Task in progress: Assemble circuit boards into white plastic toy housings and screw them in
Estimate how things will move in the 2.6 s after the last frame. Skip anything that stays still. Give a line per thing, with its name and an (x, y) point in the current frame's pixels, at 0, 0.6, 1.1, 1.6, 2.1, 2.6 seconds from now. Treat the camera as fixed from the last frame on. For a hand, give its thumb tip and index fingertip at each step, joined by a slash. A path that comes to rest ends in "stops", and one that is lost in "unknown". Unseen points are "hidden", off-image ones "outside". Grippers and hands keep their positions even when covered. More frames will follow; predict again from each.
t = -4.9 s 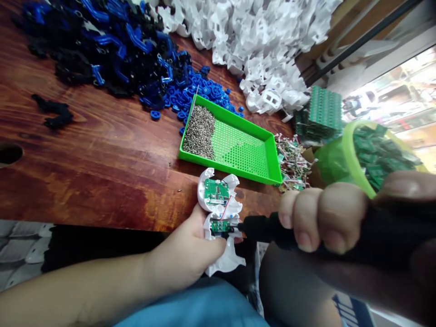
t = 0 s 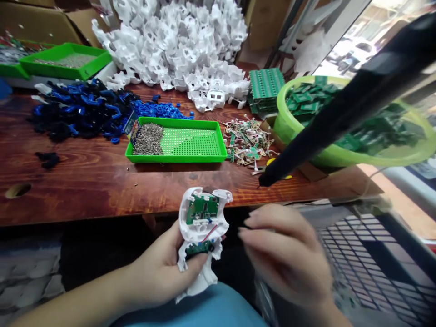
white housing with circuit boards: (202, 236) (210, 238) (209, 243) (210, 242) (208, 242) (201, 245)
left hand: (209, 250)/(215, 222) (218, 261)/(221, 220) (217, 272)/(225, 233) (215, 267)/(222, 242) (208, 272)/(219, 250) (201, 276)/(219, 247)
right hand: (245, 237)/(231, 232) (238, 259)/(221, 244) (234, 253)/(218, 247) (232, 249)/(218, 243) (233, 255)/(216, 249) (219, 254)/(207, 249)

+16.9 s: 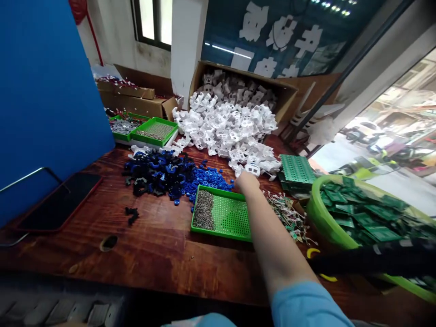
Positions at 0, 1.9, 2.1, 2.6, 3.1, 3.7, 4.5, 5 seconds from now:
empty white plastic housing: (249, 170) (184, 276) (170, 297) (148, 251) (151, 250) stops
right hand: (235, 178)/(239, 176) (226, 298)/(214, 286) (212, 305)/(198, 285) (234, 212)/(234, 211) (232, 208)/(230, 207) (229, 214)/(226, 215) (235, 218)/(228, 215) (239, 223)/(227, 214)

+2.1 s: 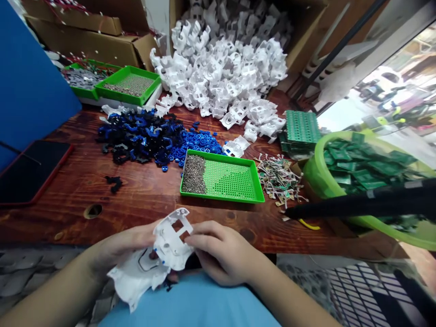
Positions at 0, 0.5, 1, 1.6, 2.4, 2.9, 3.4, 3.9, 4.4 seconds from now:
empty white plastic housing: (155, 257) (136, 216) (140, 215) (143, 214) (142, 215) (140, 213) (134, 208) stops
small blue plastic ring: (164, 169) (164, 169) (164, 169) (164, 169) (164, 169) (164, 169) (164, 169) (154, 187) (140, 214)
left hand: (161, 229)/(187, 233) (135, 209)/(145, 204) (138, 209)/(149, 203) (142, 206)/(150, 199) (141, 207)/(152, 196) (138, 206)/(146, 202) (123, 199)/(140, 188) (124, 197)/(142, 187) (133, 198)/(147, 186)
right hand: (201, 259)/(185, 245) (229, 175)/(229, 175) (227, 171)/(225, 171) (224, 178)/(221, 179) (229, 181)/(223, 179) (233, 186)/(222, 178) (168, 170)/(167, 172) (161, 172)/(161, 171) (142, 218)/(142, 214)

